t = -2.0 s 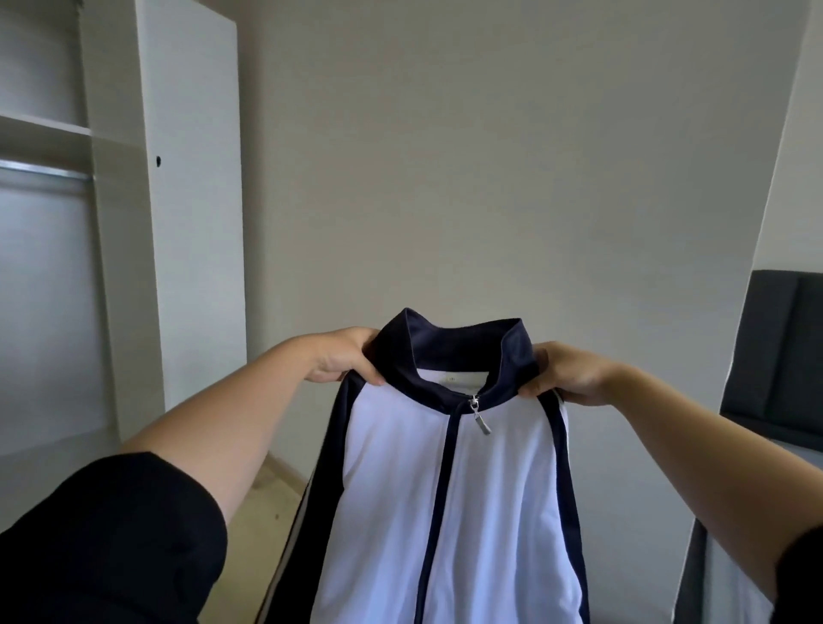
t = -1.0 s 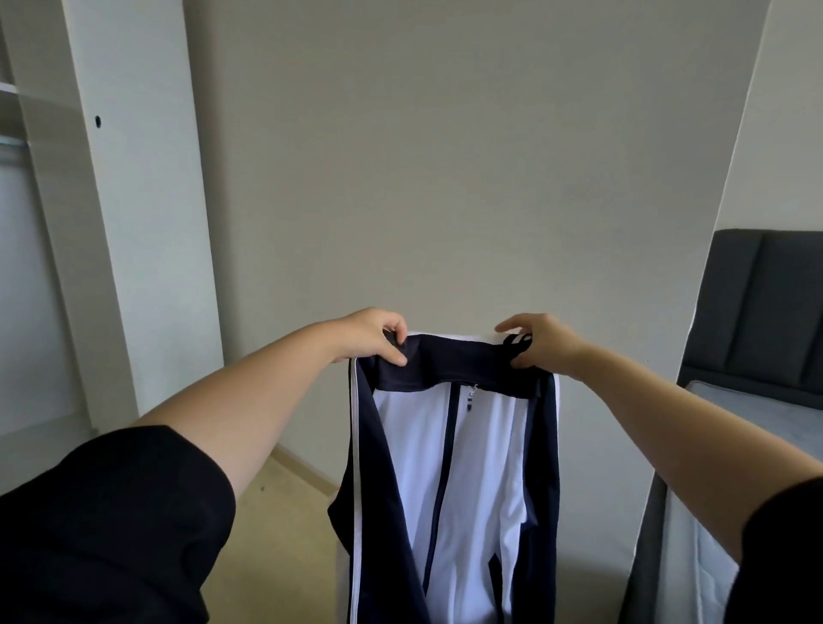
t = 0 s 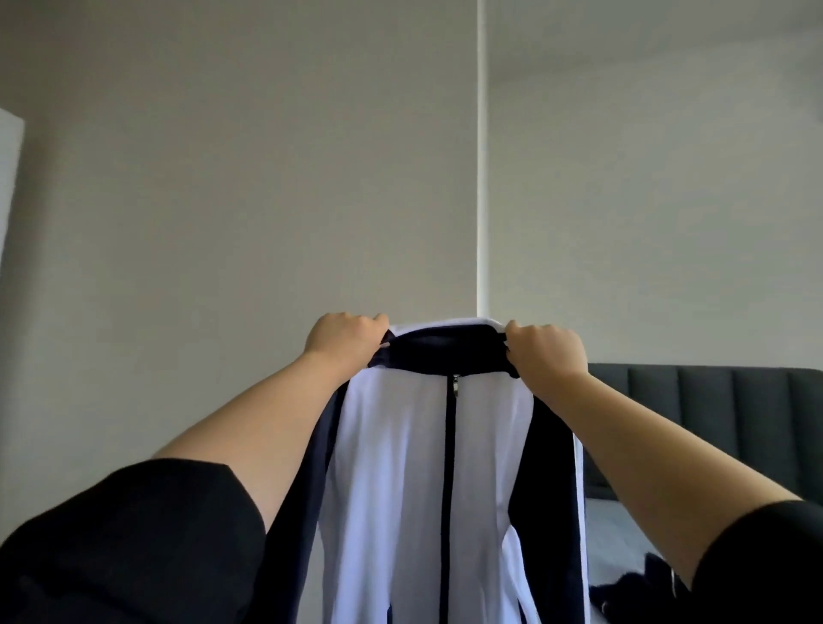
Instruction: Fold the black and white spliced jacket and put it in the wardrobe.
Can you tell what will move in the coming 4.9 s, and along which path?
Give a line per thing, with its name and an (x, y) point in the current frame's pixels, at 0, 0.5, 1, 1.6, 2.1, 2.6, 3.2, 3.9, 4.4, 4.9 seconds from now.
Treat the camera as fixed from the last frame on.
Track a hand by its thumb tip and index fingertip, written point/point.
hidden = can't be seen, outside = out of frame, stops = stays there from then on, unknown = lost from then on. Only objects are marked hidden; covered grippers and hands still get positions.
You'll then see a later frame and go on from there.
black and white zip jacket: (444, 502) outside outside outside outside outside outside outside outside outside
left hand: (378, 336)/(367, 331) (521, 467)/(503, 454) (523, 601)/(526, 603) (559, 606)/(530, 568) outside outside outside outside outside outside
right hand: (531, 351)/(525, 349) (673, 488)/(654, 478) outside outside/(638, 595) outside outside outside outside outside outside

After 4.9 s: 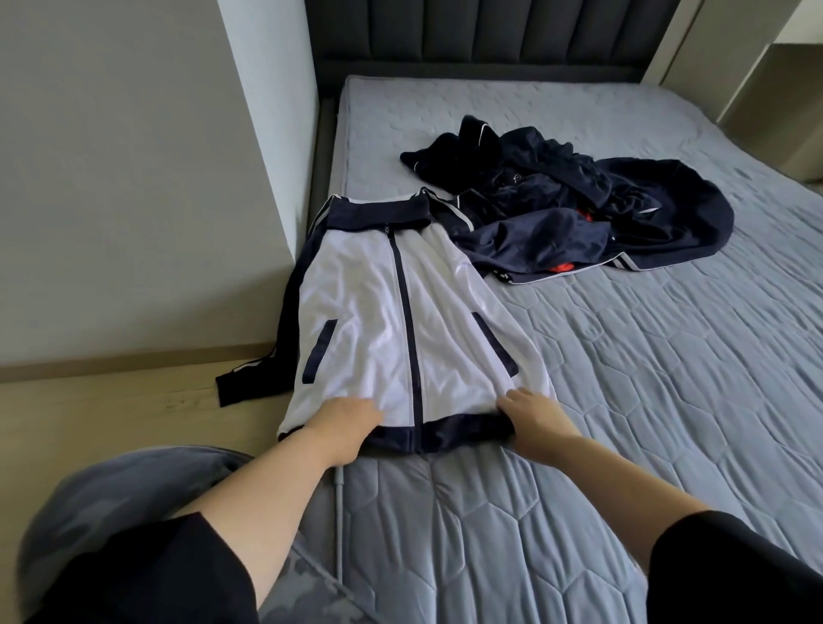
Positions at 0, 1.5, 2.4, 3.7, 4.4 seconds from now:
black and white zip jacket: (409, 322) (407, 334) (400, 330) (397, 318) (387, 308)
left hand: (348, 424)/(369, 424) (388, 338)/(382, 309) (309, 340)/(300, 353) (268, 301)/(279, 300) (195, 279)/(213, 270)
right hand: (507, 430)/(503, 415) (464, 290)/(475, 271) (387, 342)/(388, 315) (333, 317)/(341, 292) (335, 317)/(341, 292)

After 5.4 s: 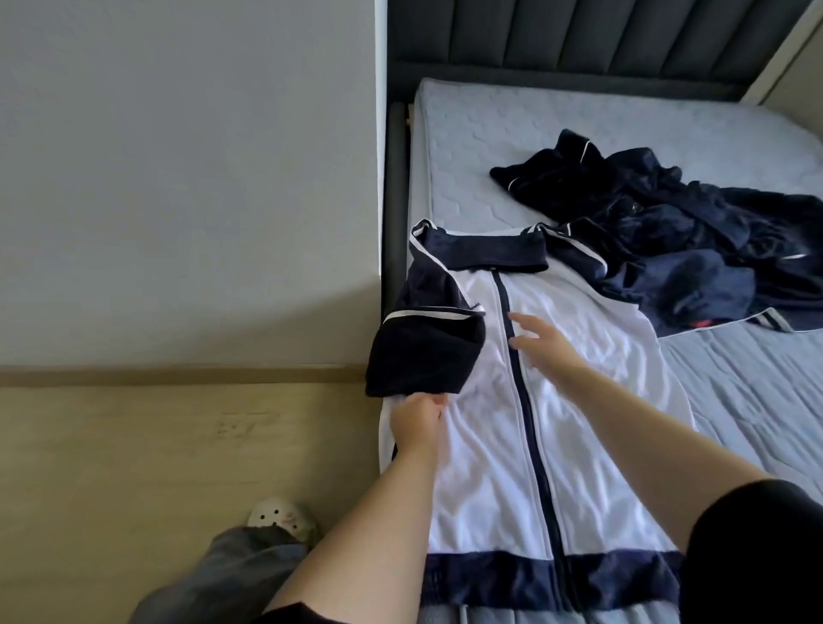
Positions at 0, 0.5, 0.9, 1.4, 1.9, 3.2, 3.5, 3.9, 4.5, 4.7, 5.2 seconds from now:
black and white zip jacket: (521, 392) (514, 383) (508, 375) (507, 367) (508, 364) (499, 363) (530, 368) (529, 398) (535, 404) (535, 407) (528, 404)
left hand: (442, 407)/(446, 400) (381, 401)/(392, 392) (360, 365)/(372, 363) (360, 329)/(352, 311) (383, 330)/(380, 329) (366, 305)/(353, 303) (503, 341)/(520, 344) (458, 401)/(476, 364) (444, 415)/(443, 408) (482, 448)/(484, 458) (515, 463)/(517, 467)
right hand: (512, 340)/(508, 317) (453, 371)/(443, 349) (429, 355)/(441, 334) (423, 355)/(436, 340) (417, 355)/(435, 344) (436, 346)/(442, 344) (551, 336)/(544, 338) (554, 442)/(540, 412) (582, 401)/(566, 414) (523, 436)/(534, 454) (634, 435)/(646, 450)

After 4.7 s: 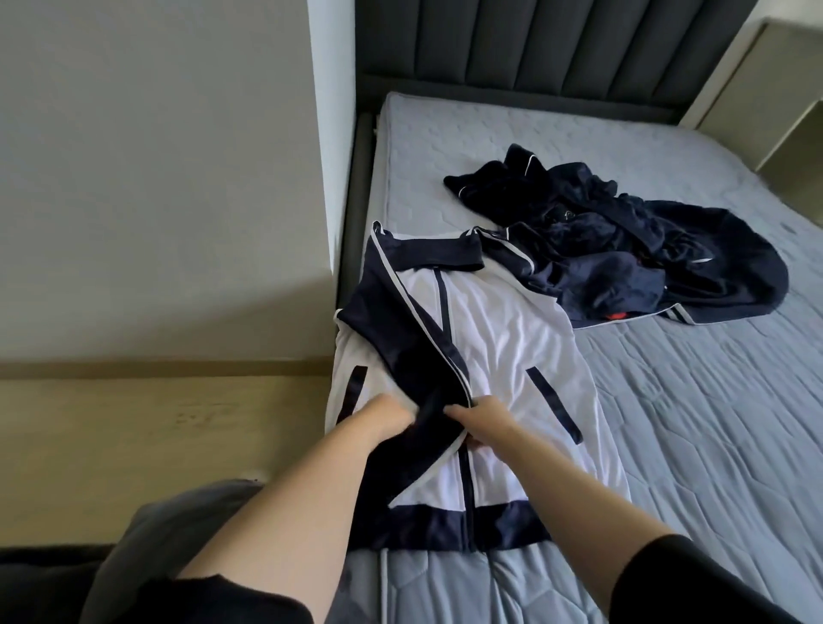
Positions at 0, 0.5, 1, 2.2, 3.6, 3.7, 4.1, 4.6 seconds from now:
left hand: (409, 418)/(411, 427) (436, 430)/(441, 435) (430, 398)/(431, 399) (331, 334)/(337, 347) (374, 385)/(381, 412) (396, 408)/(391, 428) (349, 429)/(353, 435) (378, 403)/(362, 428)
right hand: (446, 408)/(455, 423) (544, 407)/(551, 419) (571, 371)/(574, 366) (419, 347)/(432, 321) (456, 367)/(451, 372) (479, 375)/(479, 380) (460, 419)/(460, 429) (446, 433)/(446, 432)

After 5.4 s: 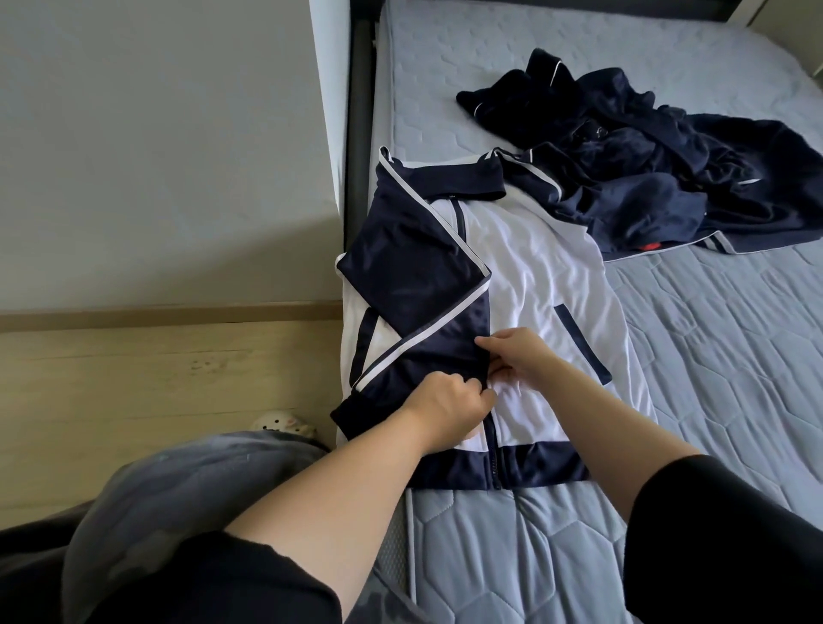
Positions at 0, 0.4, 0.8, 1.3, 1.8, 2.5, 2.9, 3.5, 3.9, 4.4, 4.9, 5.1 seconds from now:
left hand: (444, 442)/(452, 417) (475, 401)/(464, 405) (420, 365)/(409, 323) (414, 359)/(394, 322) (461, 318)/(450, 282) (481, 284)/(471, 256) (472, 295)/(468, 260) (469, 292)/(470, 266) (472, 304)/(471, 270) (438, 261)/(448, 259) (423, 299)/(445, 287) (423, 307)/(431, 296)
right hand: (475, 344)/(477, 356) (481, 336)/(483, 352) (457, 360)/(466, 321) (461, 359)/(471, 319) (509, 314)/(503, 309) (606, 231)/(601, 251) (610, 241)/(614, 238) (597, 226)/(599, 235) (600, 186)/(602, 186) (540, 279)/(532, 282) (531, 304)/(517, 300) (541, 330)/(522, 325)

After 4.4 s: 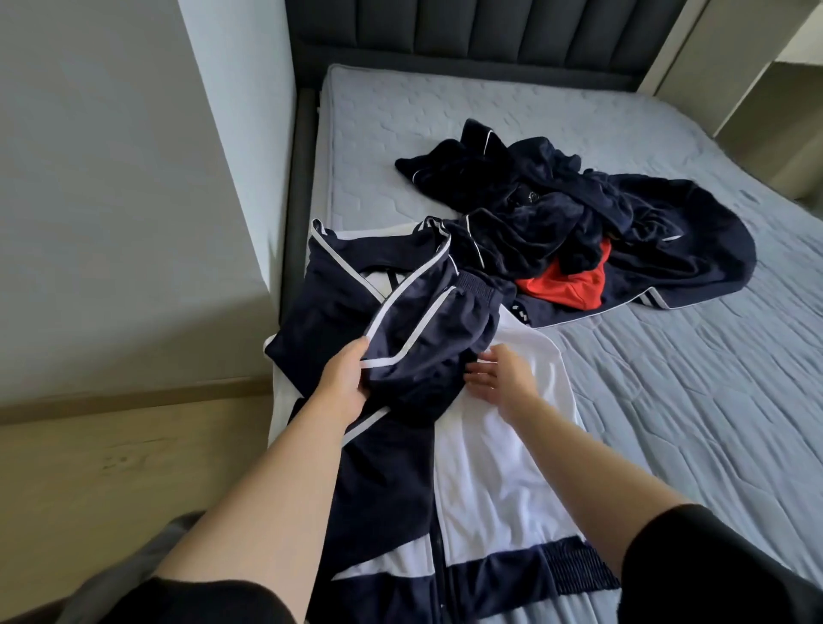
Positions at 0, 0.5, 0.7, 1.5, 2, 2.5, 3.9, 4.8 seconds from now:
left hand: (372, 343)/(383, 340) (356, 387)/(378, 376) (357, 396)/(367, 381) (392, 363)/(394, 373) (399, 332)/(404, 312) (465, 256)/(448, 261) (400, 404)/(410, 357) (409, 424)/(411, 376)
right hand: (481, 354)/(473, 359) (466, 398)/(448, 397) (485, 413)/(463, 411) (497, 293)/(494, 303) (493, 308)/(493, 312) (506, 311)/(506, 322) (449, 401)/(448, 365) (518, 431)/(549, 461)

